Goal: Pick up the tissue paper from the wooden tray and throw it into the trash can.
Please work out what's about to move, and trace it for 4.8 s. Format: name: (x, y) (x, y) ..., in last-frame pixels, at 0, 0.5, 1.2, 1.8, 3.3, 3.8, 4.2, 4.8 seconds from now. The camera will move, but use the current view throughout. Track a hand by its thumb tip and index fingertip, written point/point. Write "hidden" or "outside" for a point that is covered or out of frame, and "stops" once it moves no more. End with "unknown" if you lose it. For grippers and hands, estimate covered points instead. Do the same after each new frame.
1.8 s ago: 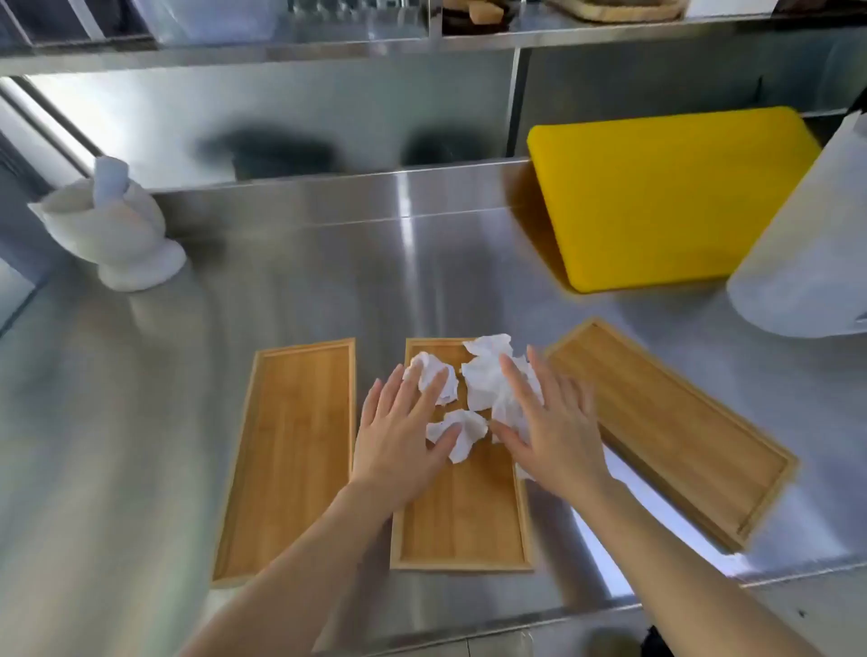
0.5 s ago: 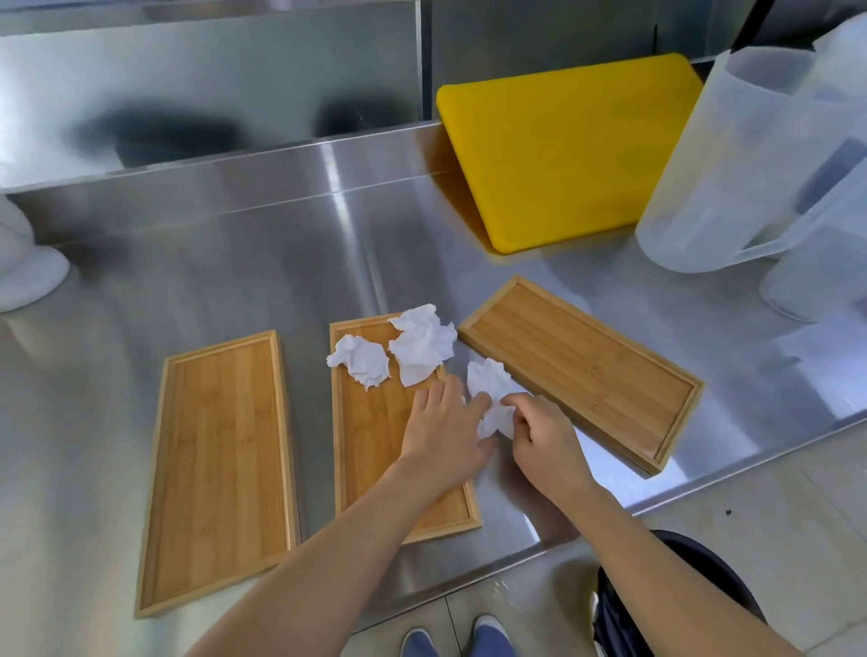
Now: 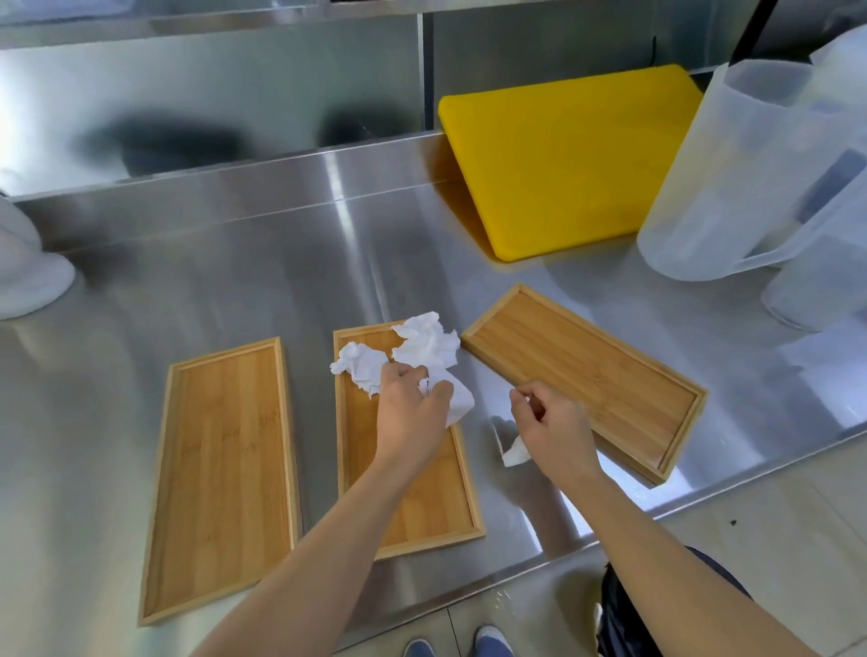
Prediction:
crumpled white tissue: (359, 364) (363, 366) (374, 373) (433, 350) outside (734, 621) (637, 620) (639, 631)
crumpled white tissue: (425, 341) (419, 351) (422, 336) (508, 325) outside outside (658, 655) (652, 643)
left hand: (441, 383)/(433, 378) (346, 359)/(330, 335) (360, 347)/(350, 339) (430, 360)/(424, 324) outside (740, 634)/(739, 616) outside/(624, 645) (849, 618)/(845, 574)
right hand: (516, 393)/(510, 400) (411, 334)/(419, 298) (413, 292)/(424, 296) (502, 290)/(497, 279) outside outside outside/(663, 643) (854, 647)/outside

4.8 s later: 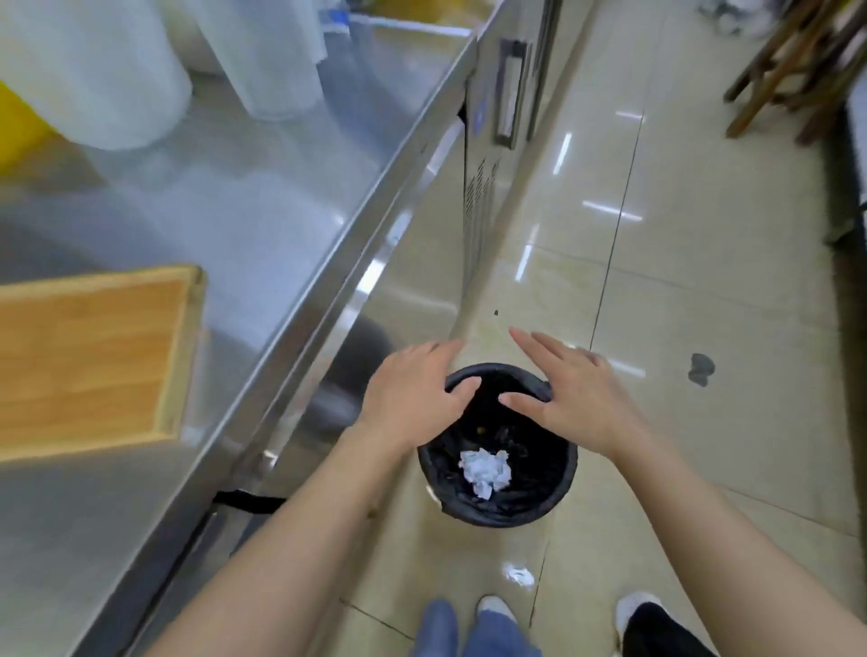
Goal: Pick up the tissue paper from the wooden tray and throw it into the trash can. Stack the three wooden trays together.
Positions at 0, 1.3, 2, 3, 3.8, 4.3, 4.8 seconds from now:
rectangular wooden tray: (81, 363) (8, 380) (15, 379) outside outside outside outside
left hand: (478, 368)/(467, 327) outside outside outside outside outside outside
right hand: (499, 387)/(508, 319) (65, 303)/(71, 221) (104, 333)/(126, 300) outside/(60, 338) outside outside outside

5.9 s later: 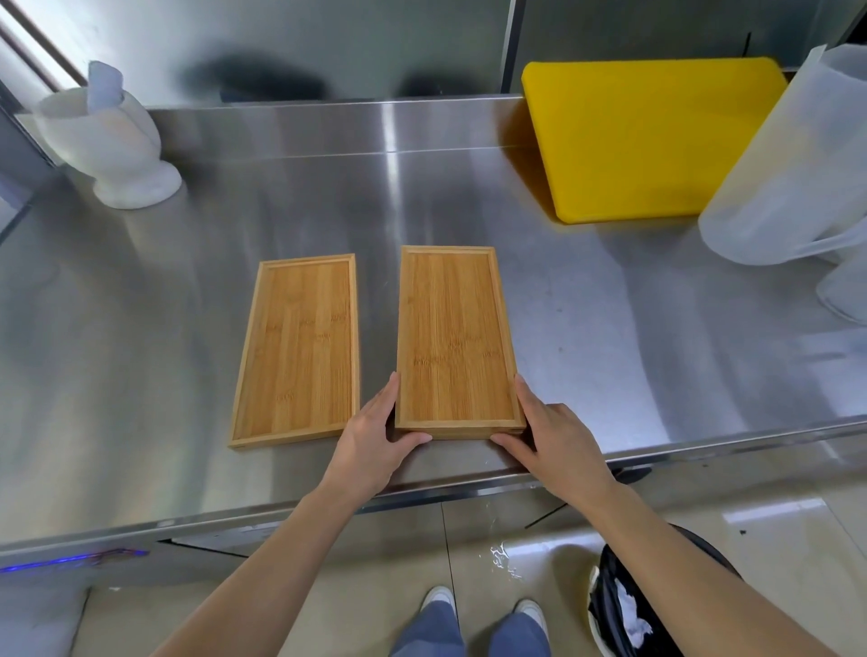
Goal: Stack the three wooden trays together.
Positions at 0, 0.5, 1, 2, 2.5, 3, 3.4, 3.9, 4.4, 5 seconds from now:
rectangular wooden tray: (299, 347) (299, 347) (302, 343) (374, 286) (461, 322) (457, 328) (460, 329) (461, 329) (460, 333) (456, 353)
left hand: (430, 432)/(394, 364) (364, 386)/(348, 359) (289, 418)/(237, 374) (316, 323)/(317, 345) (409, 347)/(398, 363) (407, 358)/(391, 365) (454, 431)/(398, 350) (456, 422)/(420, 362) (409, 348)/(425, 380) (414, 367)/(387, 389)
right hand: (489, 431)/(512, 363) (435, 384)/(442, 357) (279, 411)/(327, 374) (427, 310)/(433, 336) (518, 346)/(520, 369) (504, 359)/(511, 359) (477, 432)/(512, 341) (477, 417)/(517, 348) (510, 355)/(501, 364) (504, 394)/(495, 394)

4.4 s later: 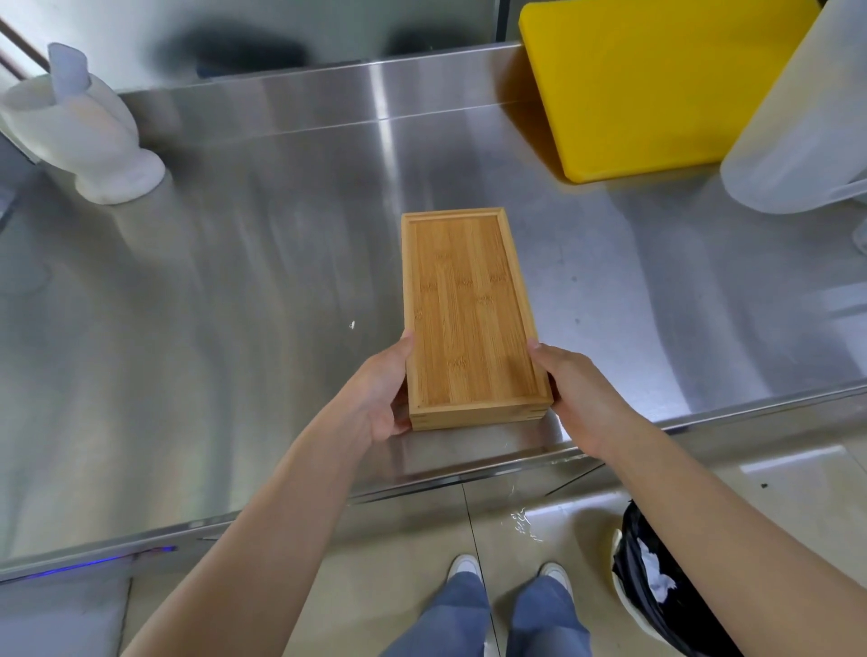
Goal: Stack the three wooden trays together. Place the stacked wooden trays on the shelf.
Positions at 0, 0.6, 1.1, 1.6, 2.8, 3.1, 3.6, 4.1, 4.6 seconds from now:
rectangular wooden tray: hidden hidden hidden (474, 464) (388, 22) outside outside outside outside
rectangular wooden tray: hidden hidden hidden (478, 482) outside outside outside outside outside
rectangular wooden tray: (469, 310) (468, 333) (468, 365) (471, 345) outside outside outside outside outside
left hand: (416, 331)/(436, 363) (424, 351)/(398, 374) (425, 395)/(391, 410) (435, 364)/(443, 383) outside outside outside outside outside
right hand: (524, 332)/(515, 341) (521, 374)/(510, 373) (523, 409)/(526, 446) (524, 380)/(514, 400) outside outside outside outside outside

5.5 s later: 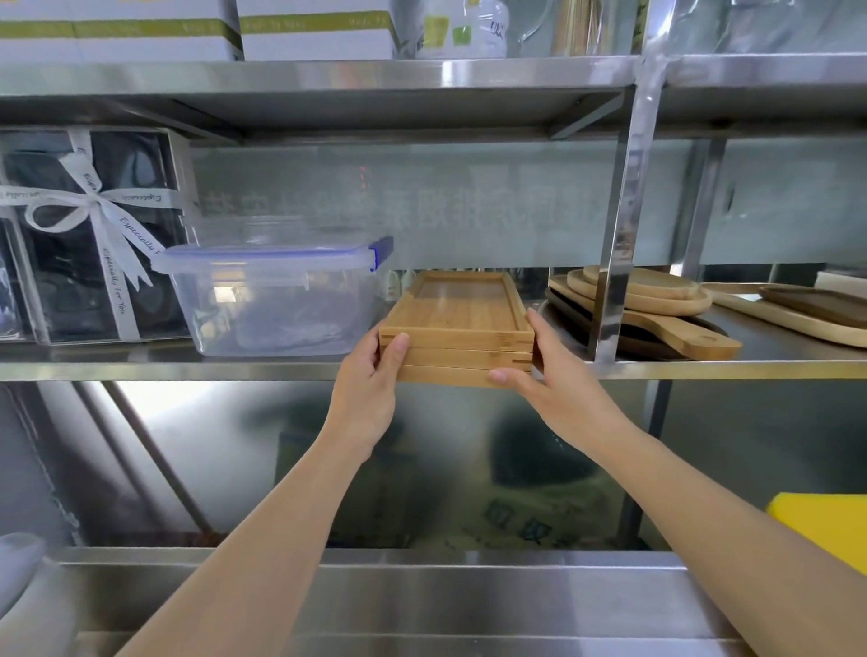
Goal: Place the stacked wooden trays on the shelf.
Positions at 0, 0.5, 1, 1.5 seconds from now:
rectangular wooden tray: (455, 358) (467, 347) (460, 332) (460, 333)
rectangular wooden tray: (454, 377) (467, 364) (460, 350) (459, 350)
left hand: (405, 327)/(400, 319) (435, 355)/(410, 345) (419, 342)/(405, 338) (431, 346)/(399, 319)
right hand: (485, 371)/(500, 309) (500, 356)/(529, 297) (497, 348)/(522, 294) (493, 348)/(521, 297)

